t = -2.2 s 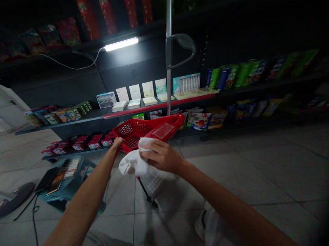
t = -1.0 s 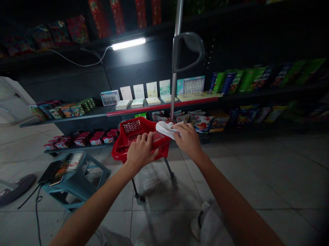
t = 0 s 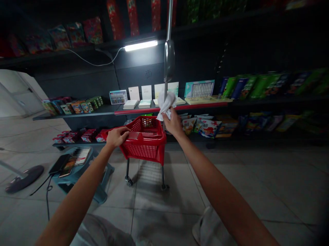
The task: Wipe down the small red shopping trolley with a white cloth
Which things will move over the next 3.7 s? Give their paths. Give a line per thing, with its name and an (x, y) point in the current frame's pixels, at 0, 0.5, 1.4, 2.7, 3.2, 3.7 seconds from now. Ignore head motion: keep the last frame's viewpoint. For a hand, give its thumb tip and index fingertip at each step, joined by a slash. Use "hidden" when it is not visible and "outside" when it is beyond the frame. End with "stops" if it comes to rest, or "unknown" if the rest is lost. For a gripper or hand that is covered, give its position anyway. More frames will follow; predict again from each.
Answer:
small red shopping trolley: (144, 140) (137, 142) (142, 145) (148, 143) (152, 142) (153, 141)
white cloth: (166, 105) (151, 122) (140, 133) (162, 133) (195, 136) (188, 144)
left hand: (128, 132)/(130, 131) (112, 131)/(117, 131) unknown
right hand: (163, 112)/(164, 107) (150, 132)/(150, 128) (144, 140)/(142, 137) (168, 140)/(163, 135) (192, 140)/(194, 139) (186, 142)/(191, 140)

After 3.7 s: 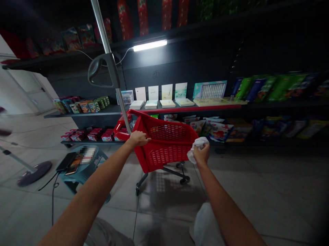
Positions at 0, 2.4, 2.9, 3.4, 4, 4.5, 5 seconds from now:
white cloth: (197, 148) (171, 162) (179, 154) (161, 164) (156, 149) (176, 138) (181, 142)
left hand: (151, 139)/(144, 141) (161, 138)/(151, 140) (162, 139)/(151, 141) (162, 140)/(151, 141) (161, 140)/(151, 141) (162, 139)/(151, 142) (158, 139)/(147, 141)
right hand: (195, 146)/(200, 144) (168, 154)/(172, 152) (180, 148)/(184, 148) (160, 156)/(161, 157) (159, 146)/(160, 145) (177, 146)/(175, 139) (184, 147)/(182, 141)

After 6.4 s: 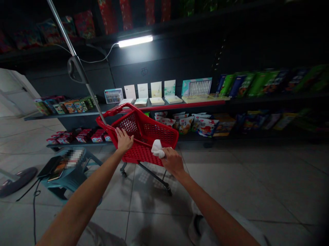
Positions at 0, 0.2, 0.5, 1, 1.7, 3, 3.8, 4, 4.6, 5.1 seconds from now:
small red shopping trolley: (141, 137) (141, 136) (140, 136) (138, 137) (136, 137) (143, 141) (149, 141) (147, 140) stops
white cloth: (158, 148) (155, 150) (150, 154) (144, 158) (144, 160) (145, 163) (153, 165) (164, 156) (181, 155) (152, 178)
left hand: (133, 135)/(122, 129) (137, 139)/(120, 135) (134, 143)/(120, 139) (134, 143)/(120, 142) (134, 145)/(120, 142) (132, 146)/(123, 140) (138, 146)/(129, 140) (137, 146)/(129, 139) (134, 145)/(125, 140) (134, 145)/(125, 140)
right hand: (163, 155)/(161, 152) (159, 156)/(158, 153) (154, 161)/(151, 156) (149, 164)/(147, 159) (151, 165)/(147, 161) (144, 161)/(147, 165) (152, 162)/(155, 166) (165, 155)/(165, 156) (181, 155)/(182, 153) (153, 174)/(153, 171)

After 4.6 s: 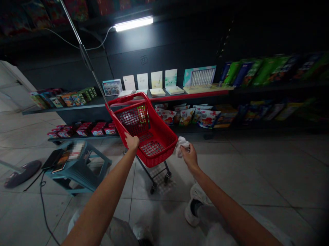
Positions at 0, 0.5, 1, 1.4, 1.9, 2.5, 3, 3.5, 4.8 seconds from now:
small red shopping trolley: (145, 132) (145, 132) (144, 132) (145, 131) (144, 133) (143, 139) (149, 140) (155, 139) (153, 148)
white cloth: (181, 146) (152, 169) (156, 167) (181, 146) (171, 136) (164, 132) (167, 130) (173, 129) (169, 115)
left hand: (134, 137)/(125, 133) (135, 137)/(125, 132) (134, 137)/(124, 131) (133, 137)/(124, 131) (132, 139)/(122, 132) (132, 142)/(125, 134) (132, 141)/(130, 131) (140, 139)/(134, 132) (134, 139)/(129, 133)
right hand: (181, 146)/(183, 144) (153, 164)/(153, 162) (159, 160)/(159, 159) (181, 142)/(183, 142) (170, 142)/(167, 135) (165, 136)/(164, 128) (167, 134)/(167, 127) (174, 135)/(172, 126) (168, 122)/(169, 115)

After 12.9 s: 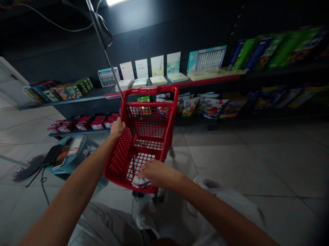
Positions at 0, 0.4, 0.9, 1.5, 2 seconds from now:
white cloth: (140, 181) (149, 137) (146, 142) (143, 150) hidden
left hand: (123, 122)/(122, 120) (124, 121)/(124, 120) (136, 137)/(138, 132) (155, 171)/(152, 167) (148, 169)/(144, 170)
right hand: (144, 178)/(142, 181) (158, 141)/(152, 140) (152, 141)/(149, 140) (150, 147)/(149, 146) (141, 158)/(141, 159)

